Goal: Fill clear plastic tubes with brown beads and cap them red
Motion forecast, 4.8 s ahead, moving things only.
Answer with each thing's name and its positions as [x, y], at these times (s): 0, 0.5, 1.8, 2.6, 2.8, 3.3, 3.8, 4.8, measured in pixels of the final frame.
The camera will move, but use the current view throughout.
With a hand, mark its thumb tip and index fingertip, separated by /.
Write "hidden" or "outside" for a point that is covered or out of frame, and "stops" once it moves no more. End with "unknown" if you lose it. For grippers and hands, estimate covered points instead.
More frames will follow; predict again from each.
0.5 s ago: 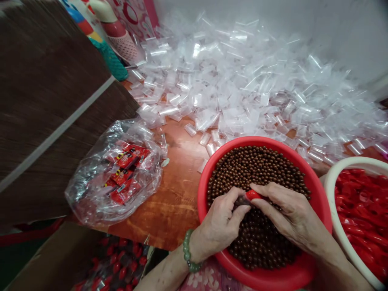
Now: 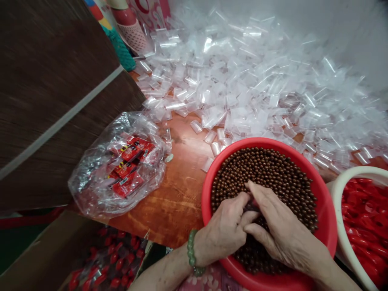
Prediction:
bead-filled clear tube with red cap: [250, 205] [245, 195] [242, 196] [238, 221] [231, 218] [229, 217] [229, 219] hidden
left hand: [252, 215]/[260, 212] [250, 204]/[252, 204] [257, 206]/[252, 208] [241, 210]/[247, 226] [230, 220]/[241, 227] [224, 219]/[241, 220] [223, 221]/[240, 221] unknown
right hand: [247, 223]/[248, 185] [243, 212]/[249, 181] [244, 210]/[244, 181] [281, 181]/[286, 163] [283, 170]/[284, 159] [238, 178]/[244, 165] [287, 187]/[284, 176] [257, 177]/[257, 162]

